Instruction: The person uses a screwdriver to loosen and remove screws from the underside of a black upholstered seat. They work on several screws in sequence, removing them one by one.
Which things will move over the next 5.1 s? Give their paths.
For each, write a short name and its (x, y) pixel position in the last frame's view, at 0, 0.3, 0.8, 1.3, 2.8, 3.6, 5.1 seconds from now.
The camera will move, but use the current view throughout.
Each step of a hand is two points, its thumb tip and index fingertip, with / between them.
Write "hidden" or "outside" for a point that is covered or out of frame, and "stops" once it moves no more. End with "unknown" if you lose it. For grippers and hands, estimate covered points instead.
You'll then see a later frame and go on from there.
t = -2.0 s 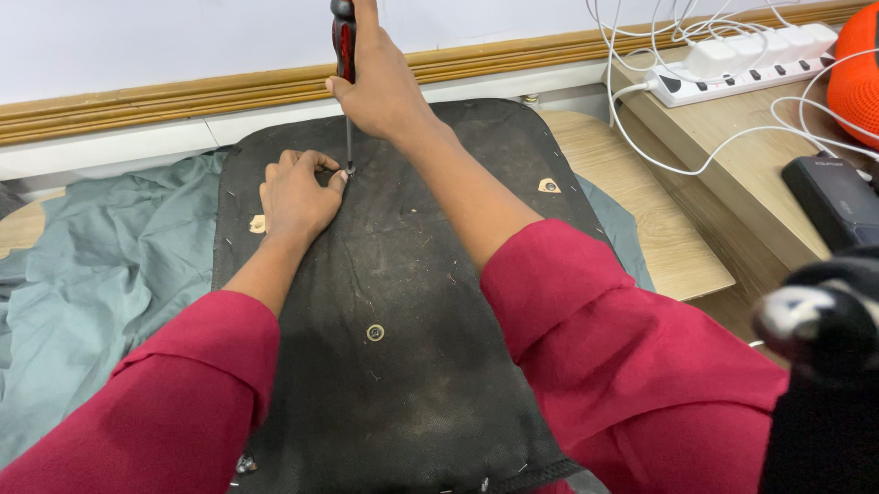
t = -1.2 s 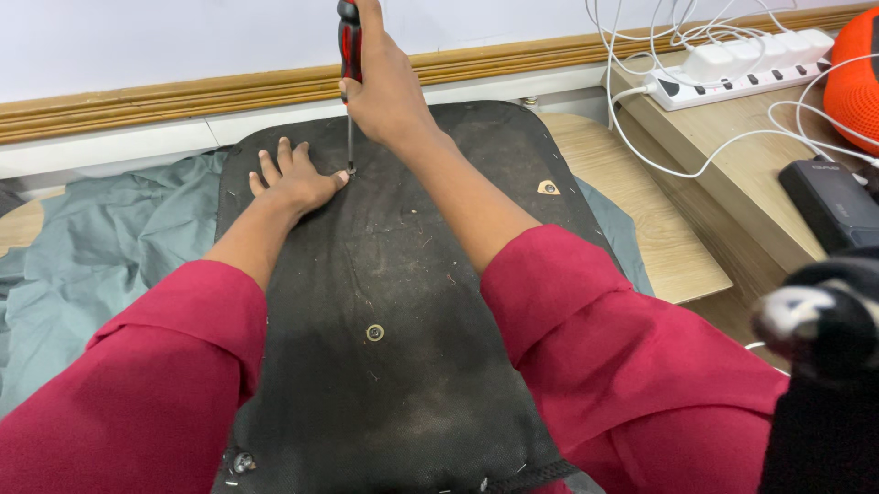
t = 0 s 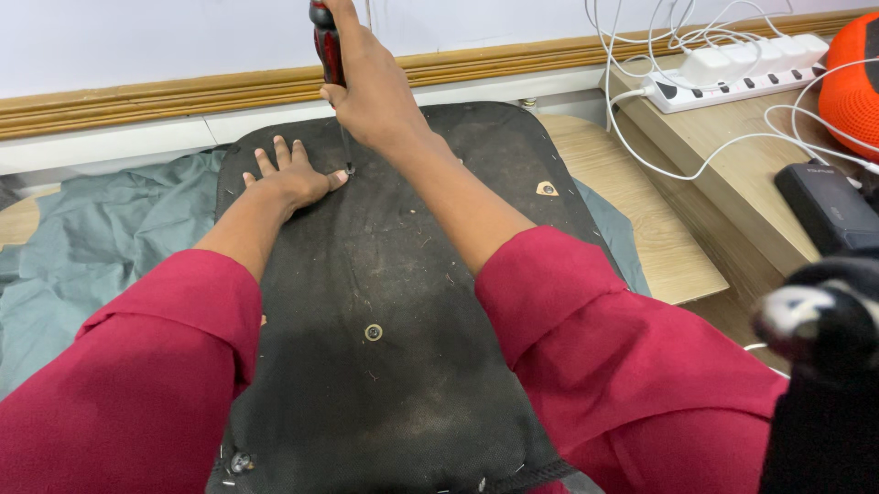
right hand: (329, 91)/outside (339, 94)/outside (331, 96)/(336, 6) (335, 85)/outside (329, 88)/(346, 0) (321, 88)/outside (337, 88)/outside

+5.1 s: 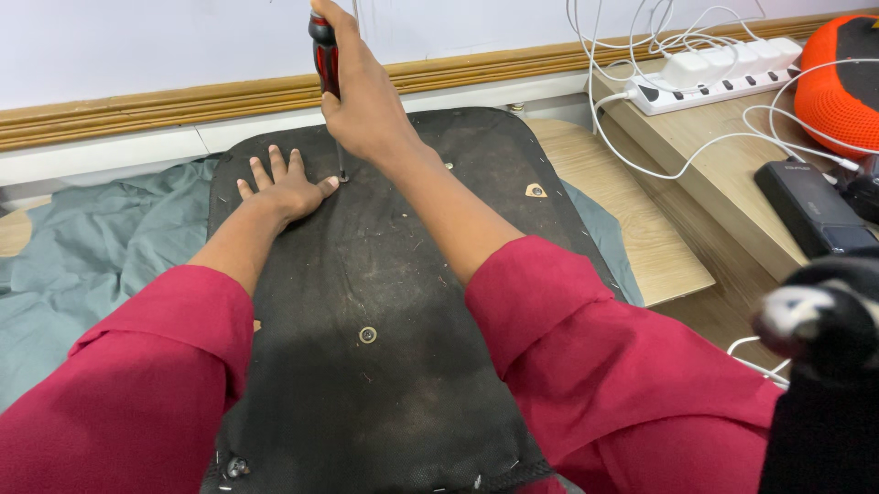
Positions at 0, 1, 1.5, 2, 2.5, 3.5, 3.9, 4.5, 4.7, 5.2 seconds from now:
right hand: (330, 96)/(320, 1) (322, 90)/(330, 3) (334, 94)/outside (340, 98)/outside (336, 103)/(336, 8) (331, 106)/(344, 11) (321, 108)/(329, 17) (327, 108)/(332, 16) (343, 106)/(344, 8) (350, 108)/(349, 12)

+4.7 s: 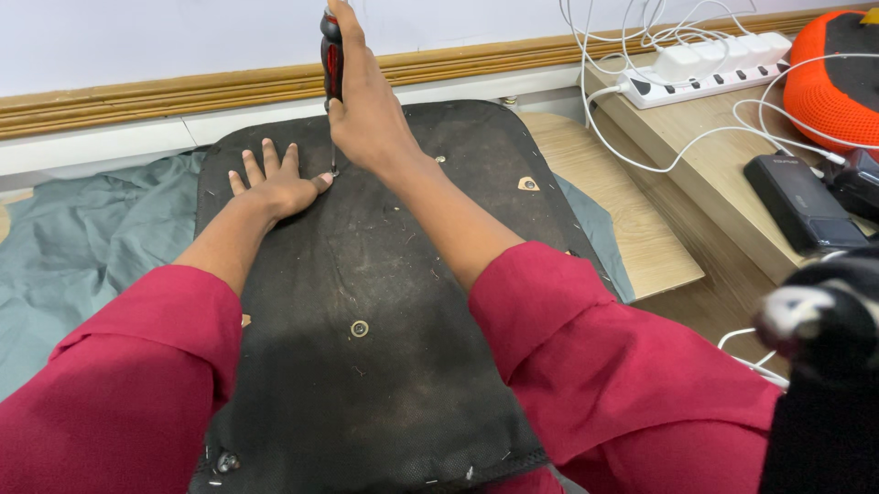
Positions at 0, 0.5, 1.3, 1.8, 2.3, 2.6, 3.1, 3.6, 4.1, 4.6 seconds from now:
right hand: (336, 99)/outside (343, 100)/(342, 0) (332, 92)/outside (317, 100)/(322, 4) (327, 93)/outside (329, 94)/outside (319, 93)/(331, 4) (335, 97)/(329, 2) (322, 96)/(321, 7) (328, 91)/outside

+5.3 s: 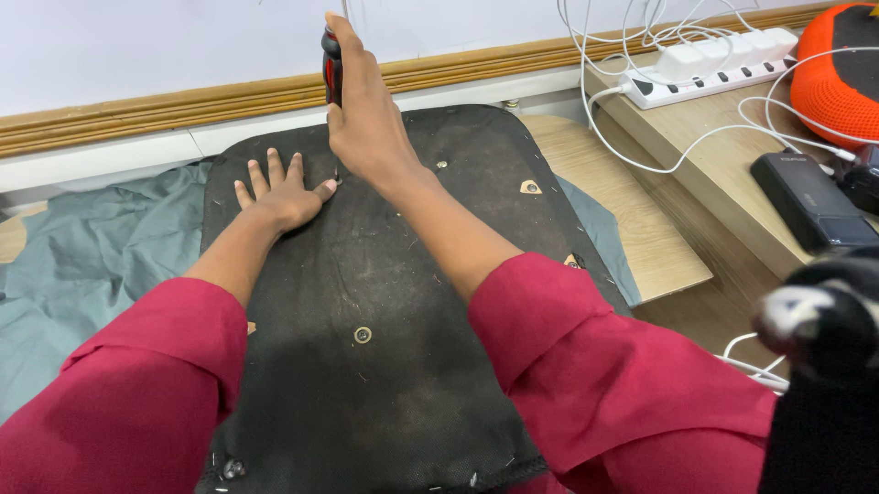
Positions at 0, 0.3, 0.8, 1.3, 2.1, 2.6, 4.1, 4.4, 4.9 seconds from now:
red and black screwdriver: (334, 97) (330, 98) (331, 100) (342, 103) (343, 99) (333, 100) (321, 98) stops
right hand: (336, 105)/(334, 11) (330, 105)/(332, 13) (324, 118)/(328, 27) (346, 115)/(349, 21) (341, 102)/(342, 16) (332, 107)/(330, 17) (320, 107)/(309, 15) (320, 110)/(303, 15) (312, 114)/(300, 22)

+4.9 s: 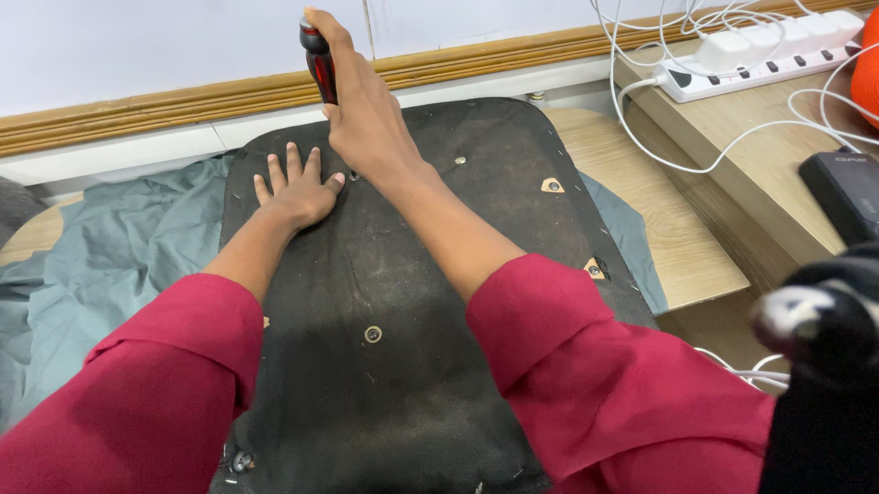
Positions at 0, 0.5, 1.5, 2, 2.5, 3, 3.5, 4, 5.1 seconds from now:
red and black screwdriver: (328, 93) (338, 98) (348, 87) (335, 90) (336, 94) (348, 99) (344, 99) (342, 105) (362, 115)
small metal screw: (353, 176) (353, 175) (353, 176) (356, 174) (347, 181) (354, 182) (357, 181) (357, 186) (370, 191)
left hand: (340, 178)/(314, 148) (339, 178)/(313, 149) (338, 178)/(312, 149) (347, 181)/(321, 150) (339, 116)/(336, 94) (355, 124)/(347, 100) (356, 120)/(347, 113) (357, 123)/(355, 109) (373, 133)/(367, 122)
right hand: (326, 108)/(314, 14) (328, 109)/(326, 18) (327, 90)/(344, 13) (329, 101)/(321, 10) (333, 58)/(347, 37) outside/(315, 42) outside/(308, 22) outside/(309, 24) outside/(350, 49)

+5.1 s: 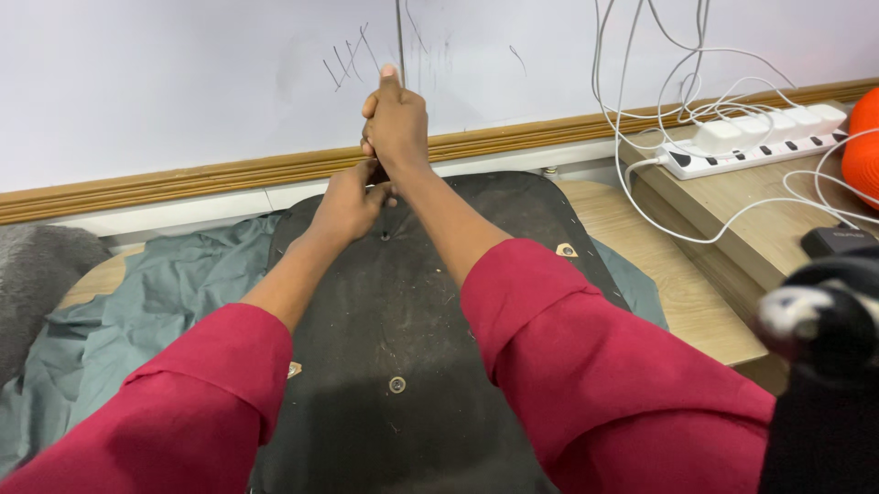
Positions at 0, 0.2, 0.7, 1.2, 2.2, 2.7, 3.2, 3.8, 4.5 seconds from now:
red and black screwdriver: (379, 170) (367, 169) (348, 156) (363, 146) (349, 144) (364, 145) (427, 130) (432, 224) (431, 219)
small metal screw: (385, 236) (371, 241) (370, 223) stops
left hand: (388, 185)/(383, 175) (374, 184)/(379, 180) (356, 208)/(361, 197) (370, 229)/(363, 223) (369, 228)/(363, 221) (367, 229)/(361, 223) (346, 223)/(360, 219) stops
right hand: (391, 64)/(372, 116) (356, 74)/(348, 125) (340, 167)/(316, 91) (346, 154)/(359, 84) (349, 149)/(331, 74) (351, 150)/(355, 79) (420, 126)/(463, 74) (455, 223)/(483, 213) (454, 222)/(473, 206)

